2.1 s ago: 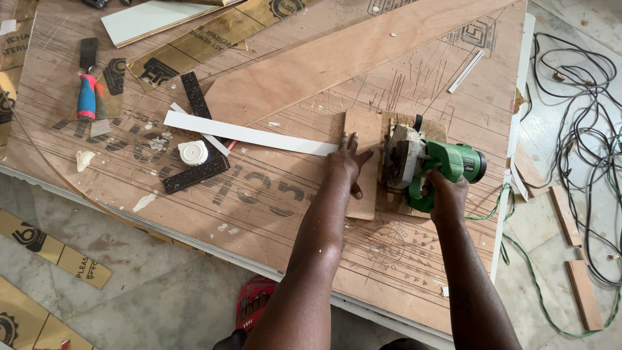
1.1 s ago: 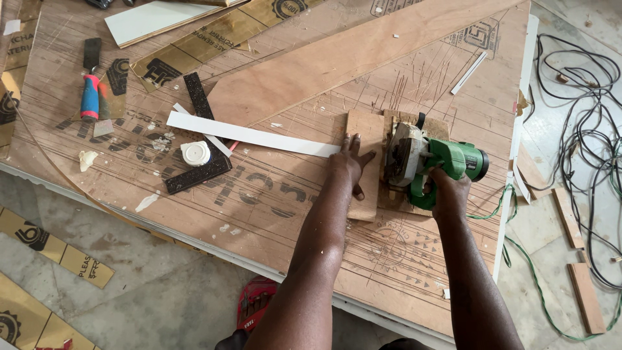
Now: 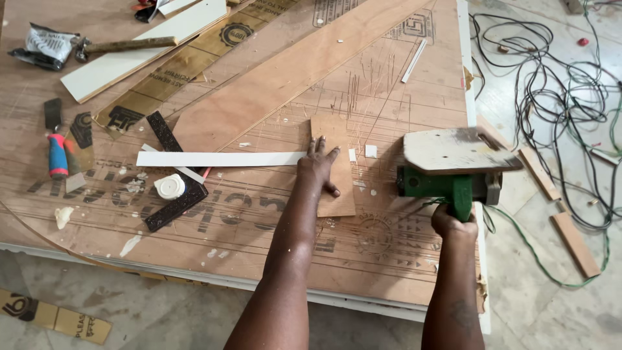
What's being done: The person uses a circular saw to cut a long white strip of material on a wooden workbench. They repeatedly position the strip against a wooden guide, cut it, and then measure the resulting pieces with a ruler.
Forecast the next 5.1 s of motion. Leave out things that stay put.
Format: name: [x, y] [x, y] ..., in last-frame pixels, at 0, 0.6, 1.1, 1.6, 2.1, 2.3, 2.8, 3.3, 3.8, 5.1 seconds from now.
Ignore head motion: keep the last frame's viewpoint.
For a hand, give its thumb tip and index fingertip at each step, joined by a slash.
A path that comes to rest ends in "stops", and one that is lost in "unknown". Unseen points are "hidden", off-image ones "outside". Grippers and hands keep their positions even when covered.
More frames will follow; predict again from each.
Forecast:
long white strip with gold backing: [238, 158] [247, 156] [243, 164] [205, 125] [253, 119] [272, 134] [305, 148] [302, 136] [296, 127] [274, 83]
short plywood guide block: [333, 165] [333, 165] [333, 165] [368, 164] stops
left hand: [336, 199]/[337, 145] [302, 172]/[300, 146] [264, 164]/[269, 156] [224, 135]/[224, 121] [255, 121]/[255, 115] [253, 121]/[257, 110] [296, 168]/[291, 173] [302, 161]/[300, 156] [312, 180]/[308, 171] [276, 150]/[276, 146]
right hand: [466, 202]/[464, 198] [459, 212]/[448, 202] [318, 218]/[344, 192] [353, 205]/[362, 197] [320, 179]/[306, 177] [309, 190]/[301, 184] [319, 211]/[319, 208] [318, 213]/[315, 211] [317, 204]/[319, 207] [322, 216]/[323, 180]

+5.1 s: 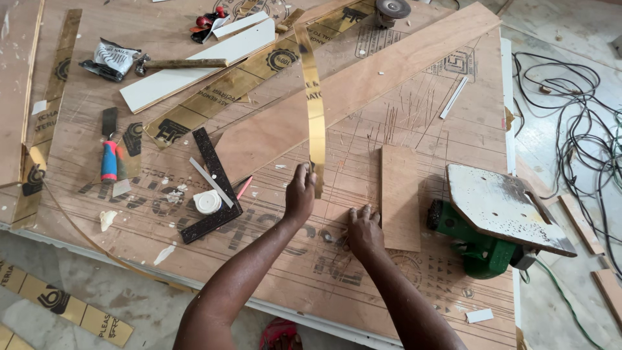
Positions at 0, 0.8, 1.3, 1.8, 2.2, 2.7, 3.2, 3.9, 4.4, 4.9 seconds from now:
long white strip with gold backing: [315, 109] [313, 102] [310, 103] [314, 113] [317, 57] [289, 50] stops
short narrow strip with gold backing: [211, 182] [211, 182] [211, 182] [211, 182] [211, 182] [211, 182] [211, 182] [210, 183] [203, 173] [250, 153]
left hand: [312, 173]/[311, 169] [313, 163]/[311, 148] [314, 167]/[309, 154] [316, 173]/[313, 162] [310, 126]/[307, 114] [258, 117]/[253, 106] [212, 196]/[196, 179] [236, 207]/[219, 180] [217, 187]/[214, 181] [202, 150]/[210, 146]
right hand: [351, 242]/[354, 206] [353, 238]/[352, 198] [354, 231]/[349, 199] [354, 229]/[349, 198] [354, 229]/[348, 198] [351, 231]/[347, 197] [354, 226]/[349, 196] [351, 235]/[348, 194] [350, 240]/[349, 196] [347, 234]/[346, 204]

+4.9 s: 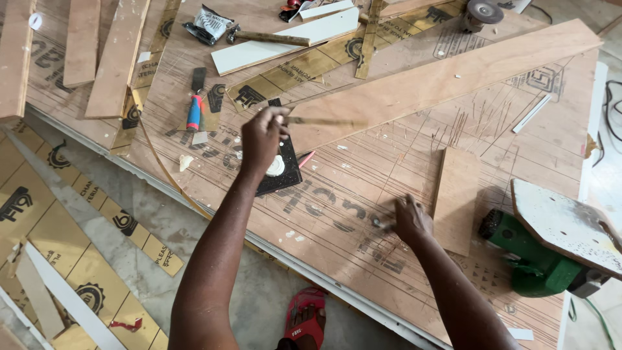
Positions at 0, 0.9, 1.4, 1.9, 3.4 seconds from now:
short narrow strip with gold backing: [321, 122] [352, 150] [350, 154] [356, 161] [350, 173]
long curved gold edging strip: [175, 185] [175, 185] [175, 185] [175, 185] [222, 204]
left hand: [279, 115]/[285, 113] [348, 139]/[350, 147] [345, 140]/[346, 144] [355, 149]/[354, 151] [184, 152]/[176, 157]
right hand: [392, 224]/[397, 195] [361, 174]/[356, 180] [358, 179]/[355, 194] [359, 189]/[353, 189] [363, 201]/[362, 206]

